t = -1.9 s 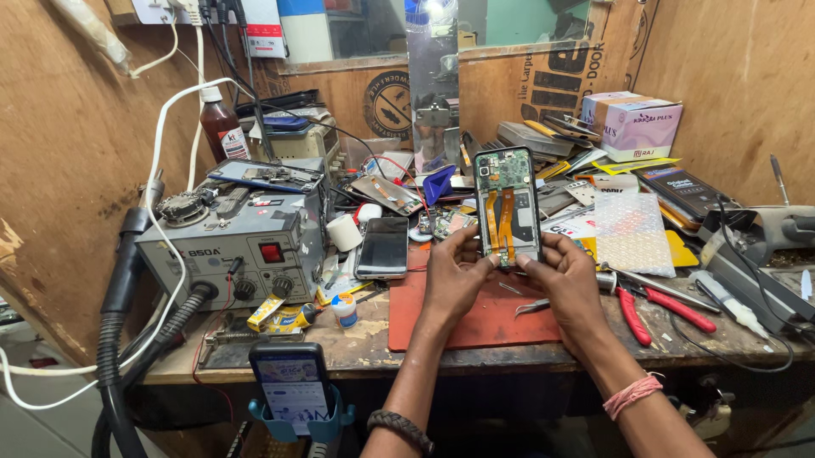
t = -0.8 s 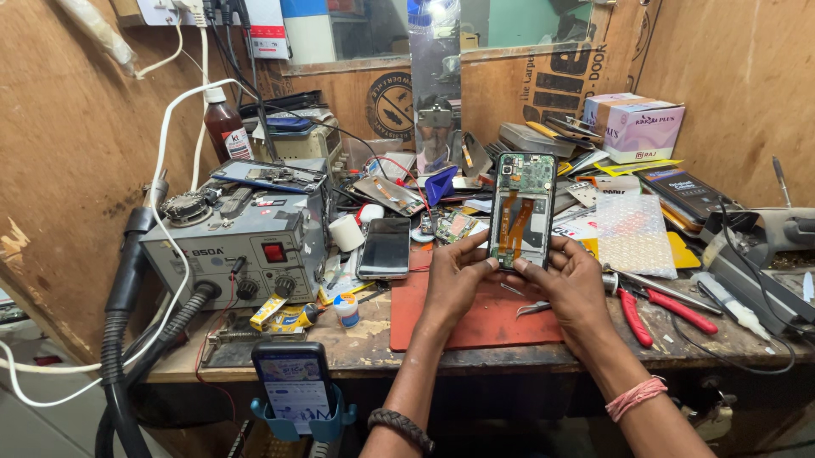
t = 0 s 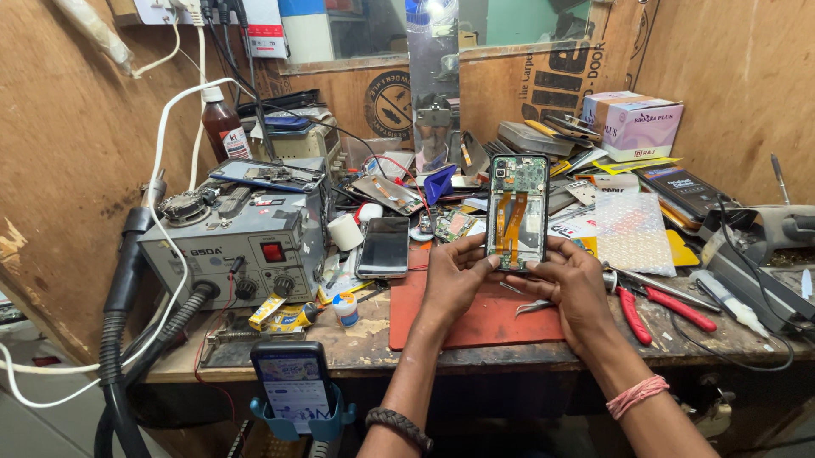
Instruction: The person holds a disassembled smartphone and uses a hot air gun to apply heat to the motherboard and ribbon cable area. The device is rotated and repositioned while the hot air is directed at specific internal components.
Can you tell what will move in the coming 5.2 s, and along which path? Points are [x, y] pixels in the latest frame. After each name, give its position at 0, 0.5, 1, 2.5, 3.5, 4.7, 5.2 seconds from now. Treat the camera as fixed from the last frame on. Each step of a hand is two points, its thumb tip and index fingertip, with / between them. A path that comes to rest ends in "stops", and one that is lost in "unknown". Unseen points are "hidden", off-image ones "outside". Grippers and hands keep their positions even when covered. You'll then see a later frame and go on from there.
disassembled smartphone with orange ribbon cables: [518, 214] [520, 214] [518, 216] [532, 226] [519, 229] [501, 245] [500, 244]
left hand: [497, 256]/[499, 236] [499, 258]/[498, 234] [498, 256]/[497, 240] [502, 270]/[502, 250] [502, 267]/[496, 256] [487, 233]/[488, 229] [485, 233]/[487, 229]
right hand: [535, 264]/[528, 241] [521, 263]/[527, 241] [521, 265]/[528, 245] [520, 262]/[530, 240] [513, 272]/[519, 244] [498, 289]/[499, 252] [497, 289]/[497, 254]

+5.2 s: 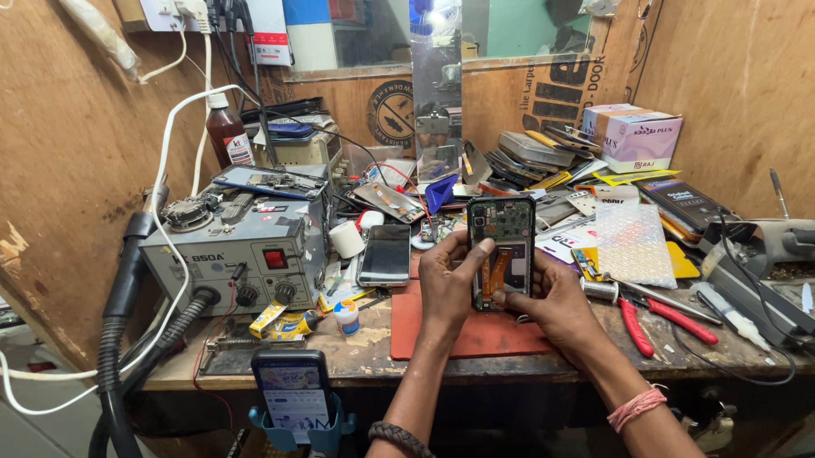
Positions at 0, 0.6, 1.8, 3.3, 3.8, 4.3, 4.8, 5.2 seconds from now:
right hand: [498, 299]/[498, 264] [498, 298]/[500, 267] [513, 250]/[508, 231] [513, 254]/[508, 241] [513, 252]/[508, 237] [514, 252]/[508, 238] [529, 241]/[523, 233] [521, 238]/[511, 229]

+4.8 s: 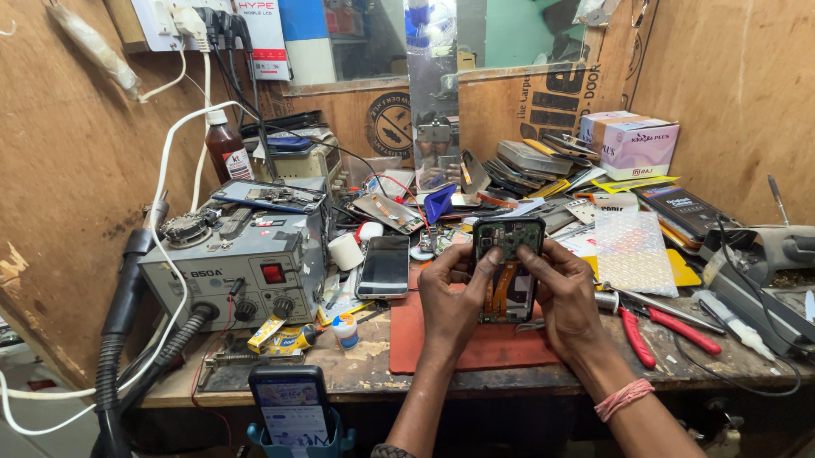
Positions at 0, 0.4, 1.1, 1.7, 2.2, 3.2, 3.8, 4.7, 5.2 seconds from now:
disassembled smartphone with orange ribbon cables: [507, 270] [502, 265] [460, 244] [465, 245] [464, 243] [456, 248] [458, 246] [468, 251] [464, 257]
left hand: [496, 252]/[494, 255] [487, 251]/[484, 242] [437, 239]/[442, 241] [473, 259]/[452, 237] [479, 261]/[463, 244] [481, 263]/[468, 254] [487, 265]/[475, 253] [494, 266]/[484, 256] [454, 241]/[455, 248]
right hand: [526, 253]/[519, 244] [518, 251]/[508, 241] [506, 265]/[497, 251] [504, 270]/[508, 246] [494, 277]/[503, 237] [506, 271]/[496, 254] [495, 285]/[499, 245] [506, 280]/[505, 257] [500, 284]/[500, 256]

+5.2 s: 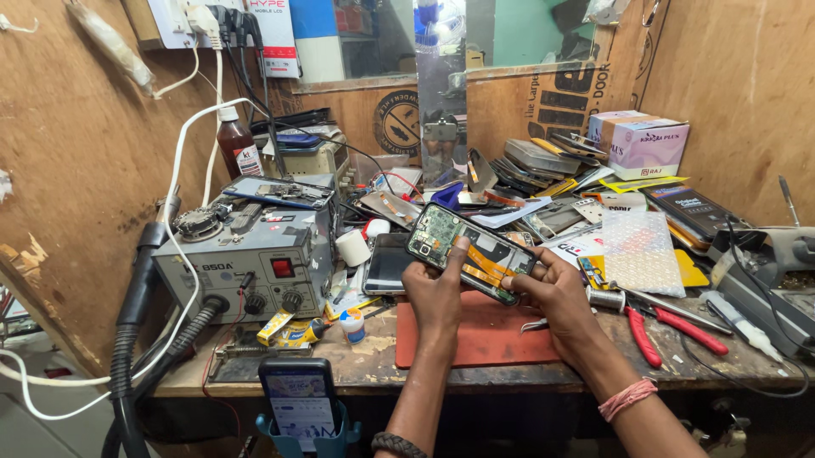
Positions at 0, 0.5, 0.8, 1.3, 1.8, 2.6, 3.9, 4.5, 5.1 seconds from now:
disassembled smartphone with orange ribbon cables: [472, 254] [472, 254] [475, 255] [481, 257] [487, 256] [490, 255] [474, 246] [499, 239] [511, 230]
left hand: [463, 239]/[463, 245] [462, 239]/[462, 245] [436, 234]/[467, 245] [435, 236]/[463, 244] [444, 235]/[456, 239] [443, 252]/[463, 252] [492, 263]/[488, 256] [479, 264]/[491, 265] [497, 267]/[495, 256]
right hand: [508, 282]/[508, 255] [509, 284]/[510, 252] [515, 280]/[513, 256] [522, 281]/[519, 252] [534, 273]/[539, 247] [548, 261]/[539, 245] [525, 266]/[523, 250] [521, 266]/[519, 252] [515, 274]/[524, 247]

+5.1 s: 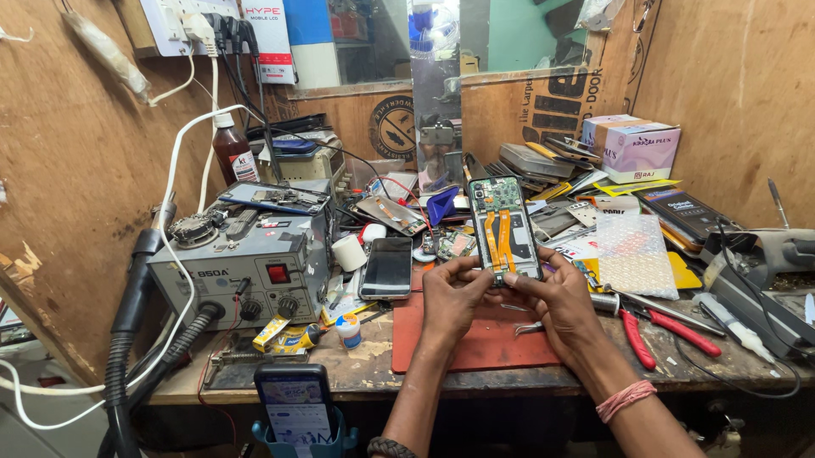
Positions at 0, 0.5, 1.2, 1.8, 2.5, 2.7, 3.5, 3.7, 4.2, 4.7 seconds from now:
disassembled smartphone with orange ribbon cables: [504, 233] [504, 233] [499, 235] [495, 230] [505, 231] [505, 231] [502, 231] [498, 235] [487, 253] [482, 249]
left hand: [491, 269]/[489, 258] [491, 271]/[490, 263] [487, 270]/[491, 270] [490, 263]/[490, 263] [494, 273]/[490, 260] [495, 273]/[490, 258] [491, 268]/[489, 263] [498, 274]/[495, 270] [481, 258]/[479, 258] [476, 261]/[468, 257]
right hand: [509, 276]/[518, 250] [508, 280]/[520, 250] [508, 278]/[510, 252] [513, 275]/[505, 248] [513, 275]/[516, 249] [522, 266]/[517, 249] [516, 266]/[510, 247] [522, 270]/[511, 252] [525, 275]/[511, 254] [488, 286]/[514, 233]

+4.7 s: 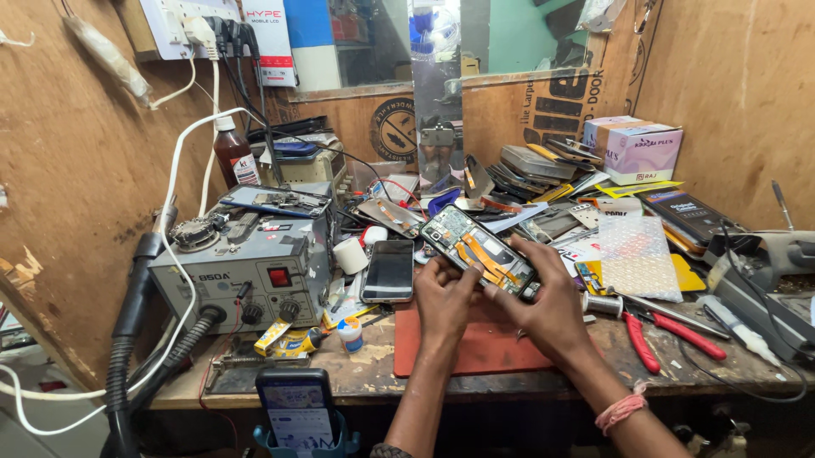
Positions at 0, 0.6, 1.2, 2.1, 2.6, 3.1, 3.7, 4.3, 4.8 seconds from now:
disassembled smartphone with orange ribbon cables: [483, 252] [529, 250] [506, 277] [486, 323] [489, 319] [491, 320] [490, 325] [479, 316] [477, 315]
curved metal tweezers: [543, 328] [553, 325] [428, 259] [516, 282] [520, 271] [513, 272] [501, 281] hidden hidden
left hand: [477, 265]/[469, 260] [548, 334]/[534, 312] [424, 268]/[418, 261] [485, 295]/[474, 259] [469, 343]/[462, 277] [470, 342]/[456, 274] [467, 355]/[443, 285] [464, 346]/[449, 282] [453, 324]/[448, 277]
right hand: [490, 290]/[515, 236] [549, 273]/[555, 239] [544, 308]/[523, 259] [529, 267]/[510, 273] [532, 273]/[519, 277] [519, 280]/[514, 273] [487, 284]/[491, 276] [479, 302]/[477, 283] [477, 309]/[476, 294]

